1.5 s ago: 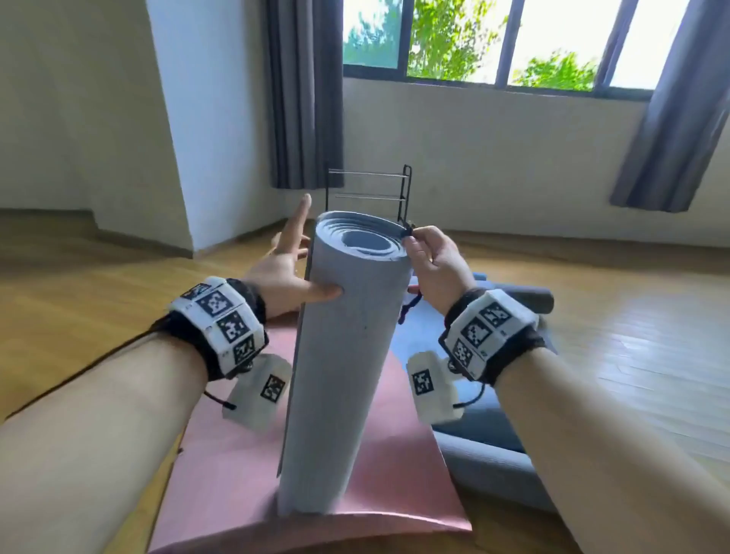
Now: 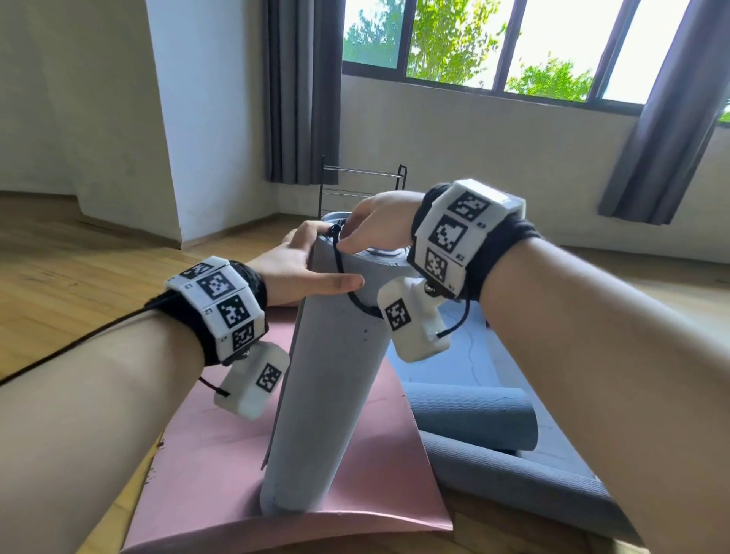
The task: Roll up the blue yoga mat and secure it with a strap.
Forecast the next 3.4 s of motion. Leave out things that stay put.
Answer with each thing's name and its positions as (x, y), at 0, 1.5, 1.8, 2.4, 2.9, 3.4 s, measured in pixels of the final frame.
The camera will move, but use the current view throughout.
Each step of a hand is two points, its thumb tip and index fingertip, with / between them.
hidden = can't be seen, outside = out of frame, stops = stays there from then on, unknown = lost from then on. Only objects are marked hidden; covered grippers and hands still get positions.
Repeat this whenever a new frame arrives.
light blue rolled yoga mat: (328, 371) (309, 355) (309, 356) (305, 352) (302, 344) (316, 341)
black cord strap: (346, 286) (321, 289) (321, 302) (312, 332) (310, 332) (323, 347)
left hand: (363, 288)/(332, 227) (267, 211)/(291, 226) (302, 270)/(272, 238) (291, 309)/(265, 264) (289, 315)/(265, 269) (305, 333)/(272, 284)
right hand: (343, 238)/(351, 235) (390, 246)/(362, 241) (356, 270)/(349, 252) (360, 277)/(339, 279) (355, 289)/(346, 279) (370, 293)/(358, 297)

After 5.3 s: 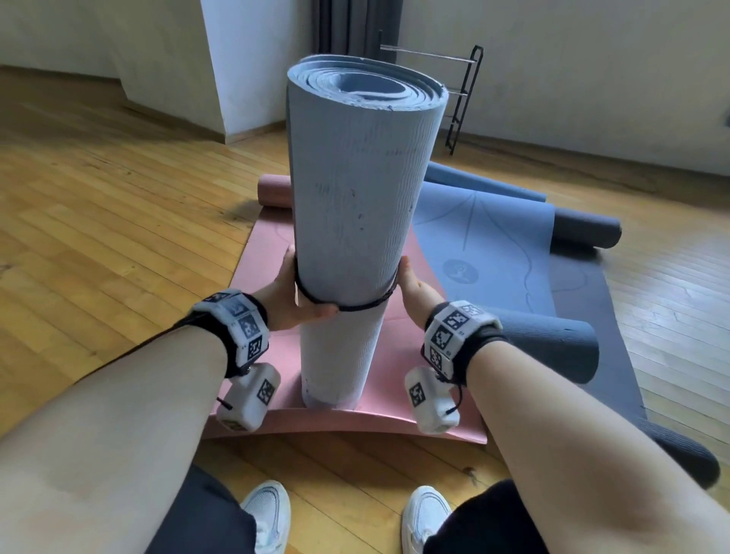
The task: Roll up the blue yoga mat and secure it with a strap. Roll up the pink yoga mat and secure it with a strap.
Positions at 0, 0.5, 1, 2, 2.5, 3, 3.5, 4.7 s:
light blue rolled yoga mat: (350, 242) (343, 241) (334, 235) (259, 274) (243, 271) (192, 260) (193, 264) (186, 298)
black cord strap: (350, 307) (342, 319) (331, 331) (239, 238) (228, 234) (210, 223) (209, 228) (242, 259)
pink yoga mat: (388, 337) (388, 337) (388, 337) (388, 337) (388, 337) (388, 337) (388, 337) (321, 311)
left hand: (334, 310)/(301, 238) (330, 320)/(291, 252) (324, 342)/(290, 284) (292, 359)/(261, 319) (260, 350)/(244, 293) (128, 311)/(152, 276) (136, 329)/(140, 296) (276, 413)/(280, 402)
right hand: (410, 256)/(405, 261) (396, 262)/(396, 269) unknown

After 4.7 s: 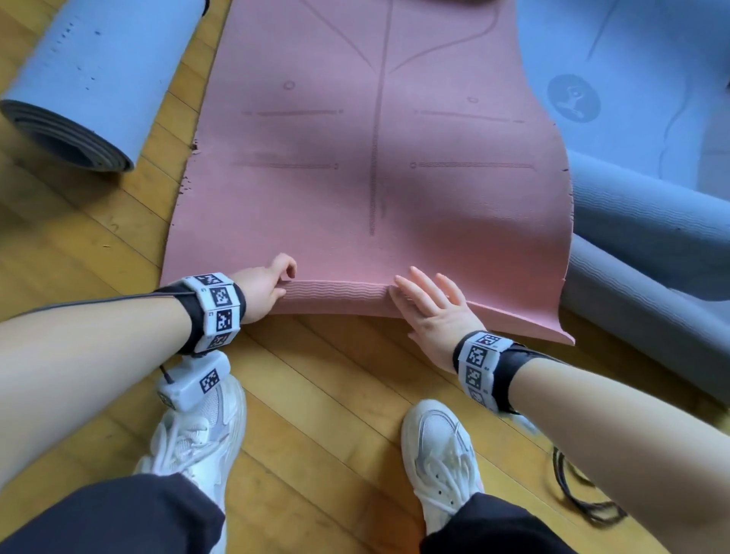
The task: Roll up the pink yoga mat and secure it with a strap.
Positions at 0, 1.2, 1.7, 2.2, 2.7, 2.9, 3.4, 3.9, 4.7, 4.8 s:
pink yoga mat: (376, 166) (377, 167) (370, 159) (377, 178) (374, 174) (373, 173) (375, 169) (373, 158) (371, 146) (372, 148)
left hand: (283, 287)/(289, 273) (265, 293)/(300, 272) (265, 285)/(287, 262) (295, 306)/(301, 278) (298, 270)/(307, 250) (296, 267)/(296, 248) (297, 280)/(301, 243) (277, 245)/(315, 226) (302, 261)/(306, 208) (288, 246)/(305, 206)
right hand: (413, 329)/(393, 283) (435, 306)/(400, 269) (434, 309)/(405, 263) (430, 297)/(404, 278) (432, 277)/(419, 264) (433, 285)/(415, 258) (441, 273)/(412, 241) (421, 278)/(417, 229) (410, 261)/(409, 211) (417, 271)/(414, 218)

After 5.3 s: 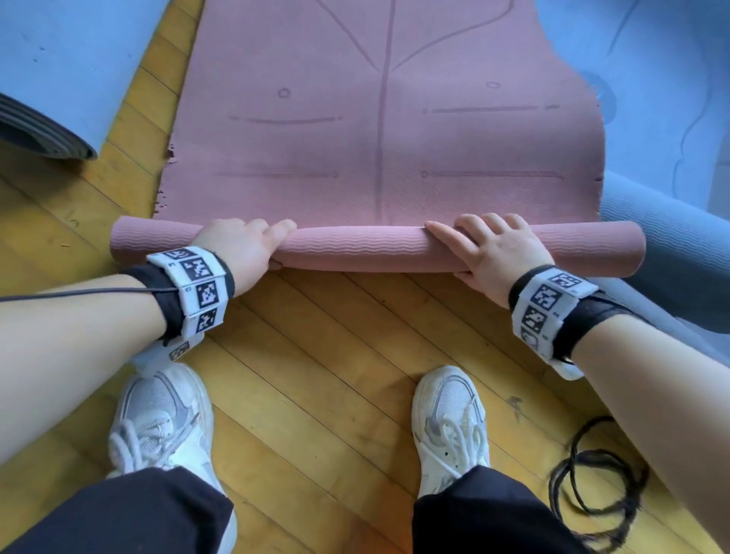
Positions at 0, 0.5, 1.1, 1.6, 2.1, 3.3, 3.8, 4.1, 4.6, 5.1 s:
pink yoga mat: (382, 148) (383, 156) (382, 152) (382, 140) (383, 136) (384, 153) (384, 139) (384, 134) (383, 119) (383, 117)
left hand: (268, 247)/(294, 215) (291, 270)/(305, 234) (313, 278)/(309, 217) (308, 257)/(309, 184) (283, 225)/(319, 183) (296, 268)/(323, 214) (310, 276)/(323, 198) (313, 259)/(322, 177) (307, 234)/(327, 163) (277, 231)/(324, 178)
right hand: (450, 267)/(430, 215) (463, 282)/(432, 225) (425, 243)/(435, 204) (412, 256)/(426, 186) (448, 244)/(429, 182) (420, 275)/(430, 209) (412, 246)/(427, 181) (404, 252)/(424, 172) (421, 232)/(430, 154) (454, 236)/(440, 177)

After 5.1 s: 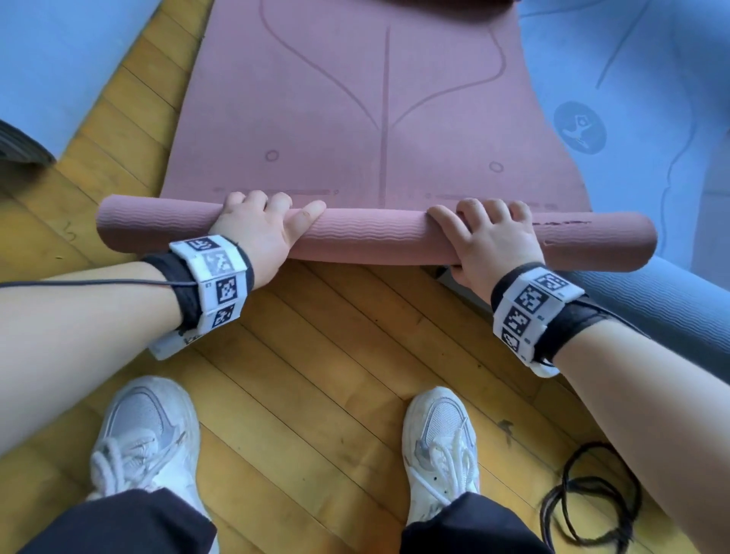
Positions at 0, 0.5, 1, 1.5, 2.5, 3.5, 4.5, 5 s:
pink yoga mat: (379, 143) (372, 173) (371, 168) (370, 155) (368, 137) (359, 151) (359, 129) (386, 162)
left hand: (272, 248)/(320, 199) (295, 308)/(319, 244) (334, 307)/(325, 224) (332, 296)/(327, 209) (291, 249)/(314, 181) (308, 286)/(324, 211) (291, 243)/(316, 173) (322, 296)/(362, 230)
right hand: (446, 258)/(433, 201) (436, 308)/(420, 244) (418, 298)/(439, 221) (416, 247)/(439, 181) (448, 251)/(434, 186) (400, 261)/(411, 207) (430, 251)/(425, 183) (479, 310)/(473, 240)

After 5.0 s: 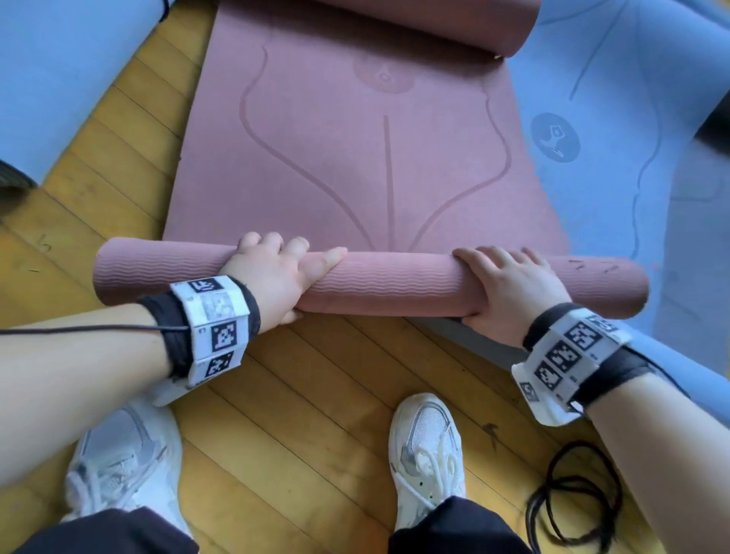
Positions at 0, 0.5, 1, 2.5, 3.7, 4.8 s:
pink yoga mat: (367, 171) (368, 170) (363, 166) (383, 172) (381, 157) (386, 148)
left hand: (306, 305)/(345, 239) (301, 297)/(345, 236) (318, 305)/(335, 232) (310, 287)/(361, 225) (340, 295)/(359, 212) (310, 265)/(356, 193)
right hand: (461, 315)/(453, 247) (407, 312)/(411, 235) (406, 285)/(411, 210) (482, 310)/(472, 248) (405, 288)/(416, 217) (458, 279)/(454, 208)

